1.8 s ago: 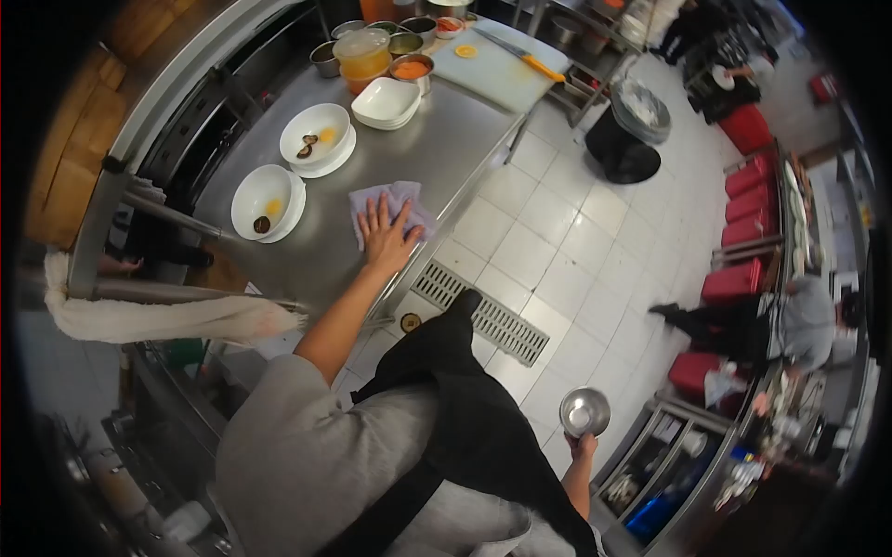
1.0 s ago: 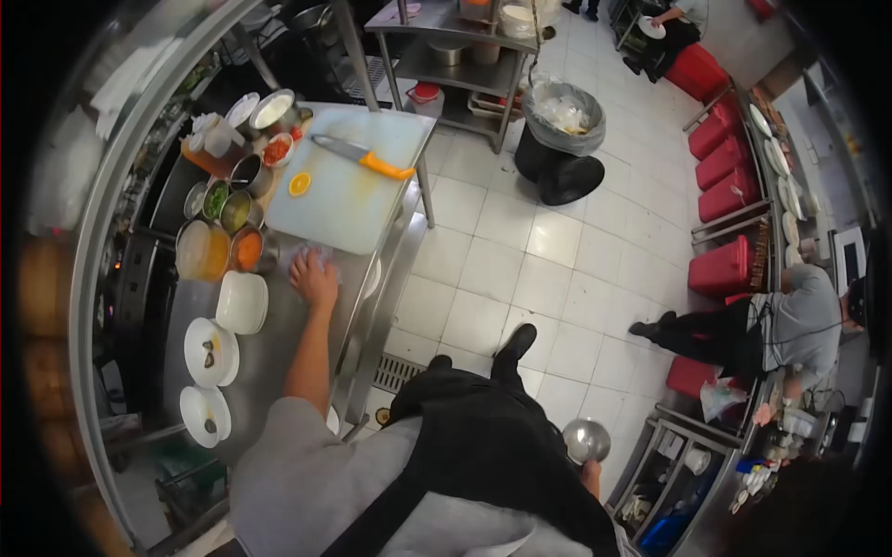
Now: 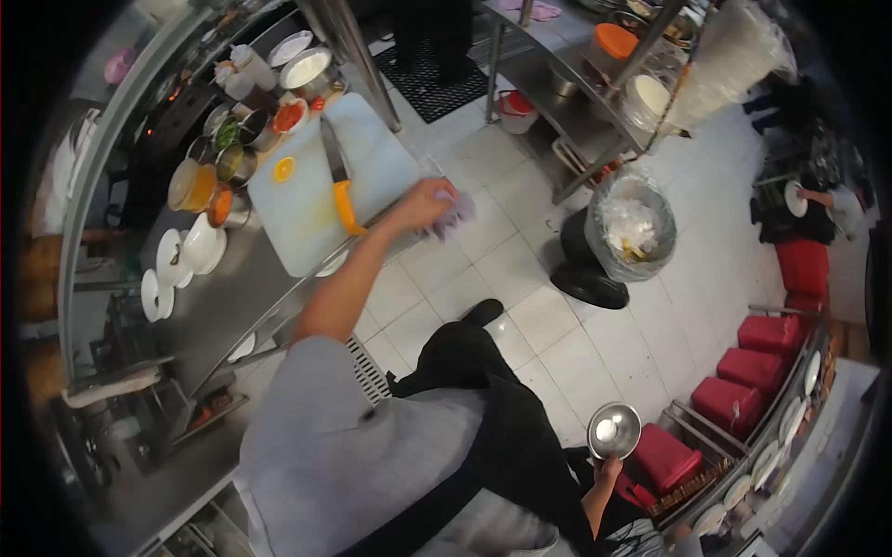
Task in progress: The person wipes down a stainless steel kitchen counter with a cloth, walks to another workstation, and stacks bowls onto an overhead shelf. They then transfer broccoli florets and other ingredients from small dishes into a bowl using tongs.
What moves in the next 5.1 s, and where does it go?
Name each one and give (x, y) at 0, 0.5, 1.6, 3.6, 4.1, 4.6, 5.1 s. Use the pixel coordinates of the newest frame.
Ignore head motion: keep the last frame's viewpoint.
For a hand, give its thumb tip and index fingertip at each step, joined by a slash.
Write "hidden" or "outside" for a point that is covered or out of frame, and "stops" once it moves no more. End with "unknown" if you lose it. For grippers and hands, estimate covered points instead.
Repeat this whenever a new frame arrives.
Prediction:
purple cleaning cloth: (449, 212) (271, 195) hidden hidden hidden hidden hidden
small steel mixing bowl: (613, 430) (637, 397) (766, 302) (752, 52) stops
left hand: (441, 203)/(447, 199) (336, 161)/(316, 148) (739, 287)/(735, 284) (740, 101)/(742, 107) (715, 176)/(707, 177) (733, 239)/(722, 242) (712, 308)/(708, 313)
right hand: (610, 449)/(610, 443) (630, 413)/(628, 409) (745, 362)/(738, 357) (775, 256)/(771, 259) (774, 237)/(769, 240) (763, 197)/(759, 197) (749, 222)/(741, 216)

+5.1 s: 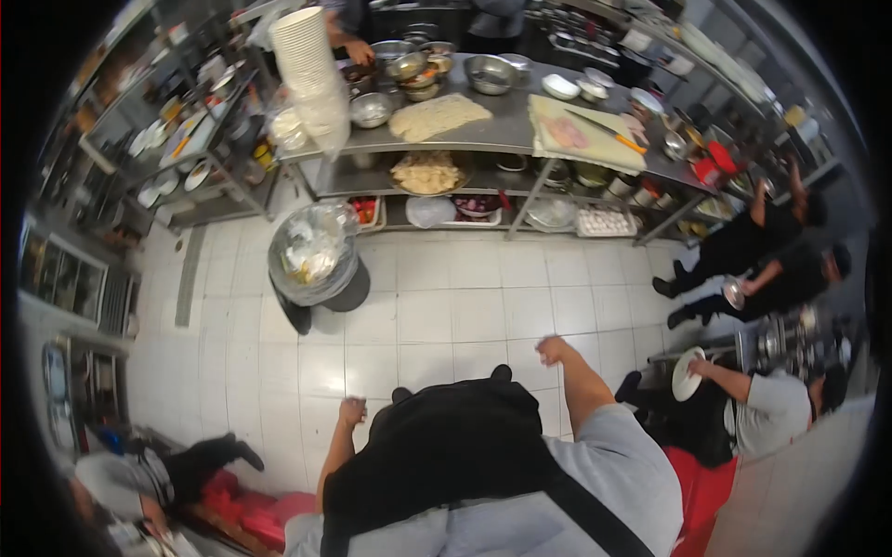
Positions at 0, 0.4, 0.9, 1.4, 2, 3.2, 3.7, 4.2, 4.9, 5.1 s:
purple cleaning cloth: hidden hidden (177, 141) (177, 141) (177, 141) (189, 141) (184, 144) (174, 160) (146, 131) (144, 138)
left hand: (365, 394)/(364, 400) (329, 444)/(326, 439) (294, 399)/(293, 401) (249, 421)/(254, 426) (209, 405)/(211, 406) (152, 333)/(152, 337) (120, 227)/(123, 229) (97, 159)/(96, 158) (105, 147)/(106, 145) (105, 149)/(106, 146)
right hand: (545, 361)/(540, 350) (598, 211)/(616, 193) (521, 146)/(553, 140) (192, 116)/(202, 94) (192, 232)/(198, 219) (182, 149)/(185, 137) (178, 143)/(182, 137) (167, 165)/(172, 154) (141, 129)/(144, 124) (176, 102)/(179, 98)

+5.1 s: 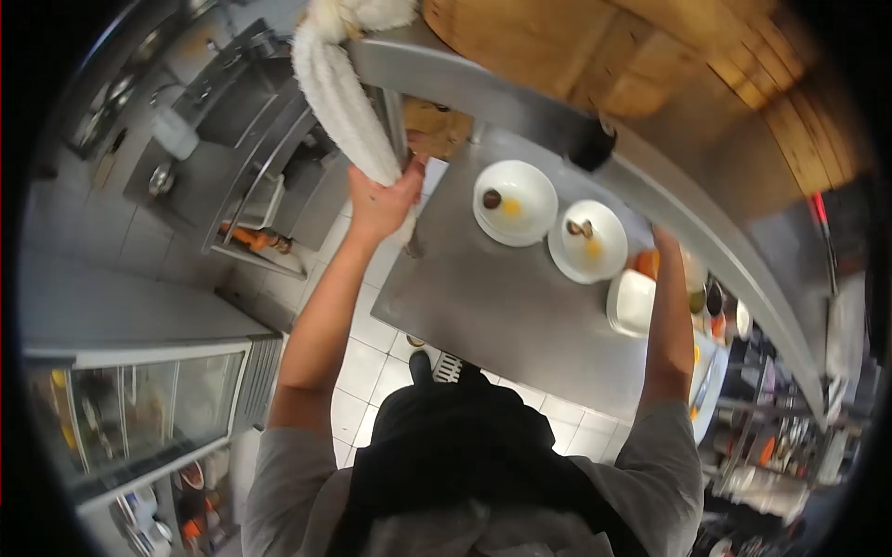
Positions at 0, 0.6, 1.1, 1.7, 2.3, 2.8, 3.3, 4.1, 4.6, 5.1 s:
purple cleaning cloth: (580, 241) (504, 224) (448, 214) (627, 410) (597, 360) (590, 378) (627, 359) stops
long white towel: (348, 118) (350, 118) (374, 91) (368, 118) (362, 121) (353, 105) (376, 121) (405, 377) (318, 128) (493, 233)
left hand: (421, 155)/(424, 140) (419, 161)/(421, 147) (426, 138)/(427, 133) (420, 121)/(426, 119) (397, 105)/(393, 110) (389, 107)/(388, 111) (421, 129)/(406, 127) (487, 422)/(520, 390) (343, 209)/(325, 173) (546, 376)/(553, 338)
right hand: (653, 195)/(654, 184) (508, 125)/(507, 117) (451, 204)/(455, 195) (642, 406)/(647, 403) (600, 378)/(600, 369) (597, 389)/(602, 380) (626, 372)/(644, 357) (504, 493)/(505, 492) (544, 467)/(548, 463) (546, 483)/(546, 480)

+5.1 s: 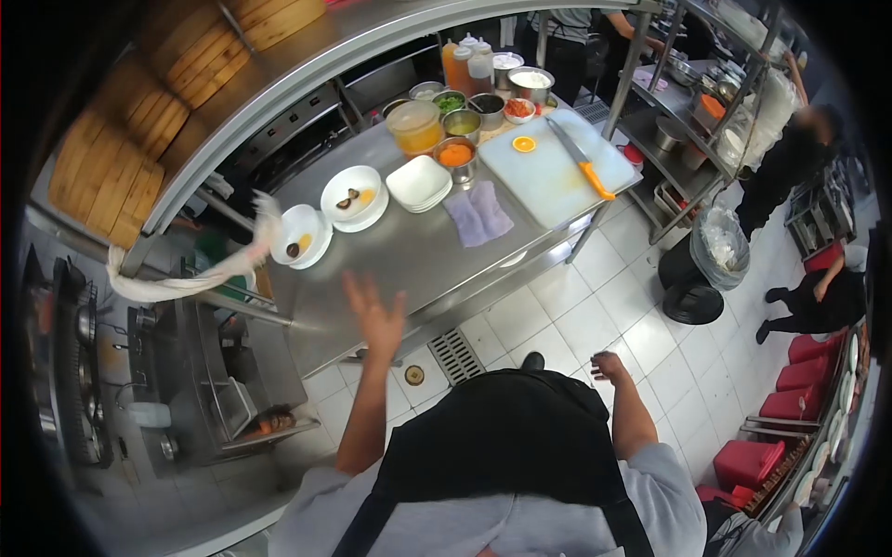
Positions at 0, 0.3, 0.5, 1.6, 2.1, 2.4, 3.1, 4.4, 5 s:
purple cleaning cloth: (478, 213) (482, 209) (479, 208) (443, 263) stops
white bowl with one mushroom on saucer: (300, 235) (300, 235) (300, 235) (300, 235) (300, 235) (300, 235) (300, 235) (300, 235) (291, 205)
left hand: (401, 291)/(365, 268) (497, 216)/(481, 191) (498, 210)/(482, 189) (450, 179)/(423, 177) (453, 200)/(422, 183) (450, 195)/(427, 182) (448, 187)/(435, 197) (306, 263)/(316, 273) (283, 220)/(289, 221)
right hand: (589, 355)/(591, 353) (618, 372)/(617, 372) (621, 383)/(619, 381) (582, 384)/(583, 381) (578, 377)/(579, 377) (581, 380)/(583, 380) (588, 379)/(588, 378) (569, 360)/(570, 356) (563, 356)/(564, 356)

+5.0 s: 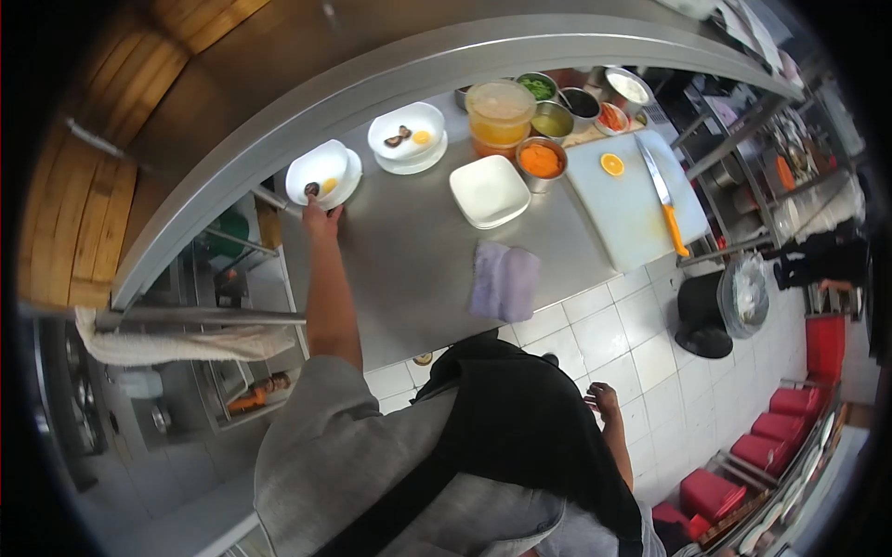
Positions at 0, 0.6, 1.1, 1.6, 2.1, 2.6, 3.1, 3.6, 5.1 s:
purple cleaning cloth: (505, 281) (509, 280) (541, 219) (549, 214) (559, 215) (532, 251) (568, 302) (550, 220) (601, 268)
left hand: (308, 190)/(314, 188) (515, 278)/(516, 256) (556, 218)/(555, 195) (561, 215)/(565, 199) (576, 222)/(581, 200) (545, 257)/(556, 237) (578, 306)/(590, 301) (569, 227)/(574, 211) (592, 272)/(613, 267)
right hand: (590, 383)/(590, 380) (583, 406)/(584, 403) (592, 415)/(592, 413) (592, 419)/(593, 416) (590, 418)/(592, 415) (589, 414)/(589, 412) (589, 414)/(590, 412) (589, 431)/(589, 430) (581, 416)/(580, 417)

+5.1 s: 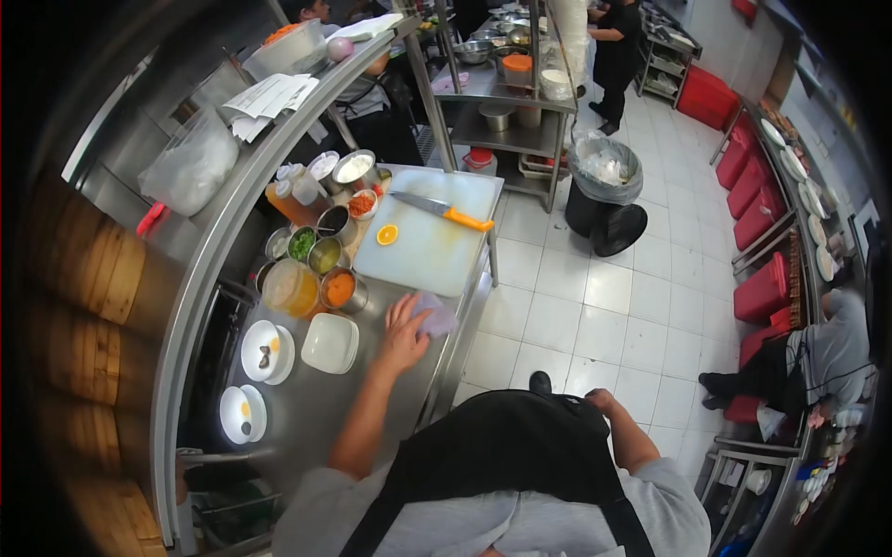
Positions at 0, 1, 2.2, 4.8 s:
purple cleaning cloth: (432, 315) (418, 328) (424, 336) (424, 336)
left hand: (422, 328)/(431, 308) (393, 334)/(394, 322) (123, 330)/(120, 330) (127, 340)/(124, 340)
right hand: (581, 395)/(584, 395) (575, 419)/(578, 416) (617, 432)/(618, 427) unknown

